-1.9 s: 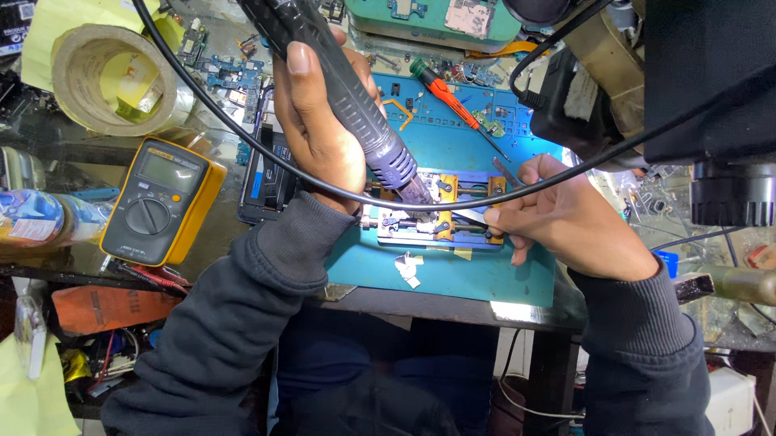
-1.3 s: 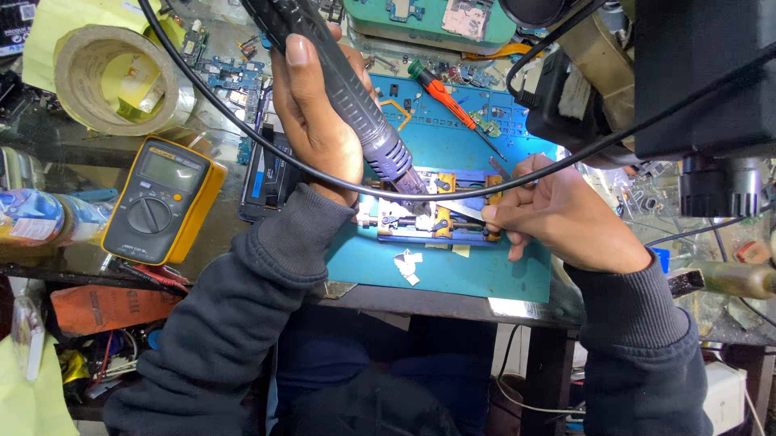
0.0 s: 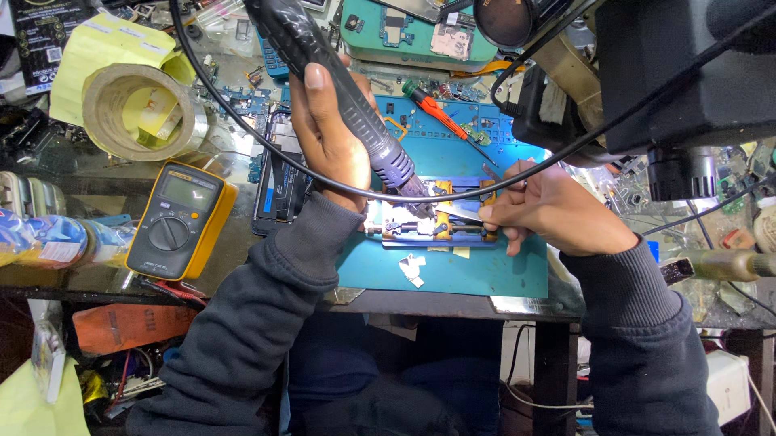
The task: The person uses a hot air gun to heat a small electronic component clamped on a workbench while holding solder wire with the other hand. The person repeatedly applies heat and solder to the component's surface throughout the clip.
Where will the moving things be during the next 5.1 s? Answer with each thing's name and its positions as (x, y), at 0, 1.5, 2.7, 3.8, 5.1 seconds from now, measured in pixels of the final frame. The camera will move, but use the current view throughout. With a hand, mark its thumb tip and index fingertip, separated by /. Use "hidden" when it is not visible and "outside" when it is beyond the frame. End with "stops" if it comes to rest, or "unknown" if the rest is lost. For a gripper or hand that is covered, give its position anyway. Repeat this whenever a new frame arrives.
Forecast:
black hot air gun: (343, 94) (324, 89) (344, 98) stops
left hand: (312, 77)/(346, 59) (290, 78)/(317, 58) (313, 78)/(348, 61) stops
right hand: (478, 217)/(499, 205) (481, 217)/(506, 184) (485, 213)/(515, 175) (486, 214)/(510, 173) (485, 213)/(506, 173)

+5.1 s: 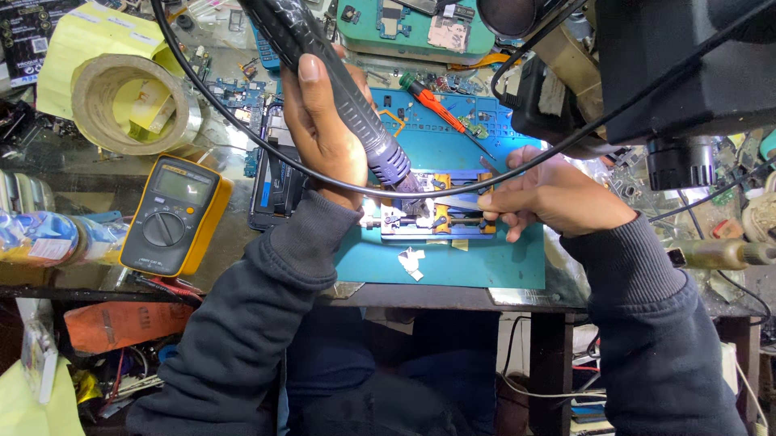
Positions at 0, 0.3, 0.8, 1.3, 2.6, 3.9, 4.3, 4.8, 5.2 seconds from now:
black hot air gun: (339, 90) (342, 90) (339, 89) (340, 89) (335, 89) (326, 86) (327, 84) (322, 84) (311, 80)
left hand: (309, 70)/(341, 50) (310, 70)/(339, 47) (306, 70)/(331, 47) (310, 65)/(341, 49) (302, 73)/(330, 50) (292, 68)/(316, 51) (296, 71)/(316, 52) (289, 72)/(310, 46) (280, 67)/(300, 45)
right hand: (483, 205)/(502, 165) (482, 205)/(512, 168) (482, 206)/(502, 172) (483, 206)/(511, 168) (484, 204)/(506, 170) (476, 204)/(493, 216) (477, 203)/(492, 199) (478, 205)/(491, 212) (478, 208)/(497, 210)

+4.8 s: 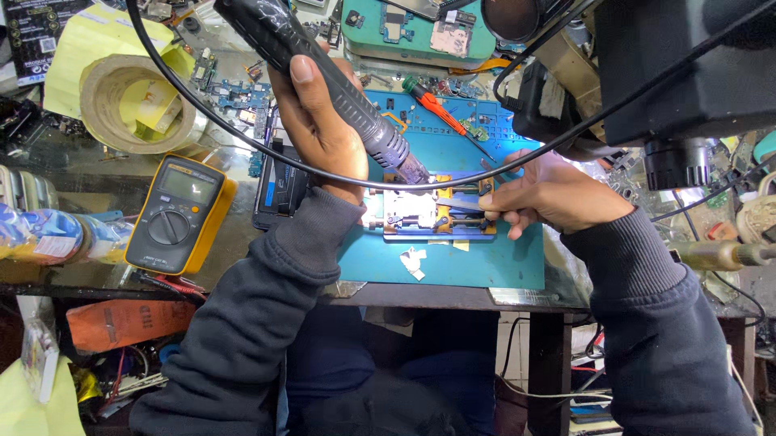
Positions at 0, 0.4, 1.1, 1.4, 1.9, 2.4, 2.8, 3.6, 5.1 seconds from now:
black hot air gun: (330, 85) (319, 81) (335, 85) (338, 86) (335, 86) (335, 86) (322, 81) (347, 91) (349, 92)
left hand: (299, 73)/(318, 48) (290, 68)/(309, 47) (306, 70)/(325, 53) (310, 70)/(327, 50) (306, 71)/(322, 52) (306, 69)/(318, 49) (293, 71)/(309, 42) (318, 74)/(345, 53) (323, 73)/(345, 52)
right hand: (479, 205)/(492, 212) (479, 208)/(498, 210) (480, 204)/(493, 215) (481, 204)/(492, 179) (480, 206)/(489, 215) (482, 205)/(494, 170) (480, 202)/(495, 215) (484, 204)/(507, 173) (484, 205)/(505, 172)

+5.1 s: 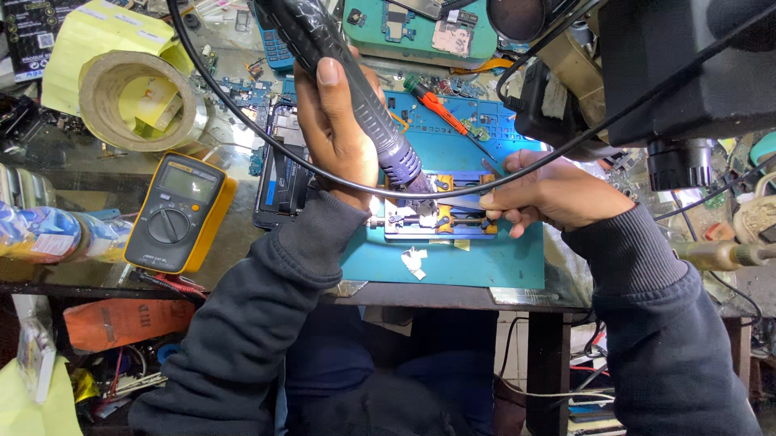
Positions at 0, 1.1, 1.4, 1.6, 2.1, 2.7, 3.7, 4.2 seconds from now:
black hot air gun: (354, 91) (349, 89) (350, 90) (339, 87) (343, 88) (335, 91) (295, 81) (333, 86)
left hand: (328, 71)/(349, 50) (320, 70)/(338, 43) (322, 70)/(337, 42) (309, 68)/(330, 45) (314, 69)/(339, 43) (296, 79)/(337, 60) (254, 66)/(284, 40) (302, 69)/(322, 51)
right hand: (486, 205)/(507, 172) (485, 204)/(503, 172) (486, 204)/(506, 170) (485, 204)/(499, 170) (486, 204)/(502, 171) (486, 204)/(509, 173) (481, 204)/(492, 184) (481, 204)/(489, 198)

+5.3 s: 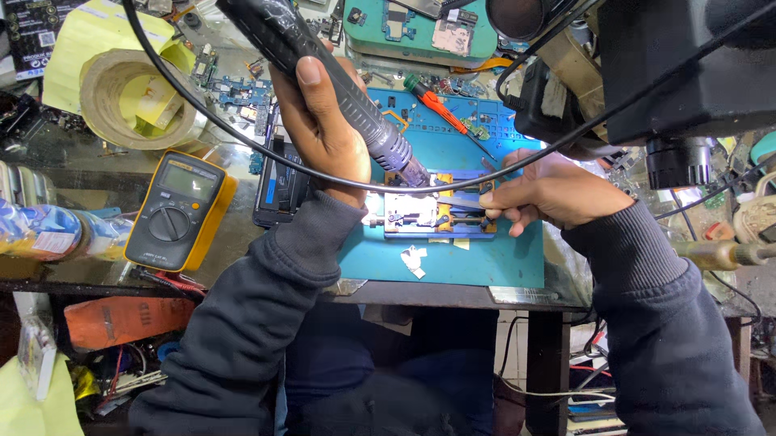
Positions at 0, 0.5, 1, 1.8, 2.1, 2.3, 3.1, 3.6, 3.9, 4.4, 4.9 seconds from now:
black hot air gun: (337, 86) (343, 86) (341, 85) (340, 87) (351, 90) (354, 91) (338, 88) (349, 89) (342, 85) (346, 87) (354, 91)
left hand: (308, 71)/(323, 50) (315, 71)/(328, 53) (313, 72)/(327, 53) (311, 72)/(327, 53) (324, 77)/(334, 47) (326, 77)/(331, 42) (312, 74)/(326, 51) (320, 74)/(336, 52) (315, 69)/(328, 51) (319, 73)/(332, 50) (326, 73)/(342, 45)
right hand: (483, 200)/(486, 214) (481, 202)/(495, 207) (481, 201)/(491, 197) (485, 203)/(501, 167) (484, 203)/(510, 173) (482, 202)/(511, 172) (485, 203)/(500, 170) (483, 202)/(509, 172) (483, 202)/(495, 175) (485, 202)/(500, 172) (483, 203)/(507, 172)

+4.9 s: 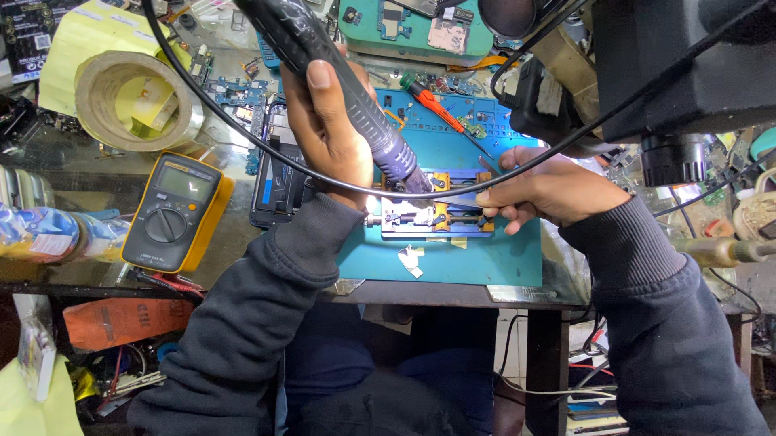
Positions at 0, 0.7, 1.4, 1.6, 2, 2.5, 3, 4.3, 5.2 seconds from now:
black hot air gun: (347, 91) (341, 90) (326, 83) (326, 84) (322, 83) (327, 85) (330, 86) (344, 91) (347, 115)
left hand: (318, 73)/(334, 45) (312, 74)/(334, 49) (297, 68)/(313, 47) (297, 69)/(315, 47) (290, 70)/(311, 48) (300, 70)/(315, 49) (302, 70)/(315, 49) (323, 85)/(343, 60) (319, 95)/(321, 59)
right hand: (480, 202)/(504, 171) (481, 201)/(503, 173) (477, 199)/(484, 211) (477, 202)/(489, 190) (477, 202)/(493, 172) (482, 200)/(493, 168) (479, 202)/(493, 169) (484, 203)/(495, 180) (493, 205)/(496, 176)

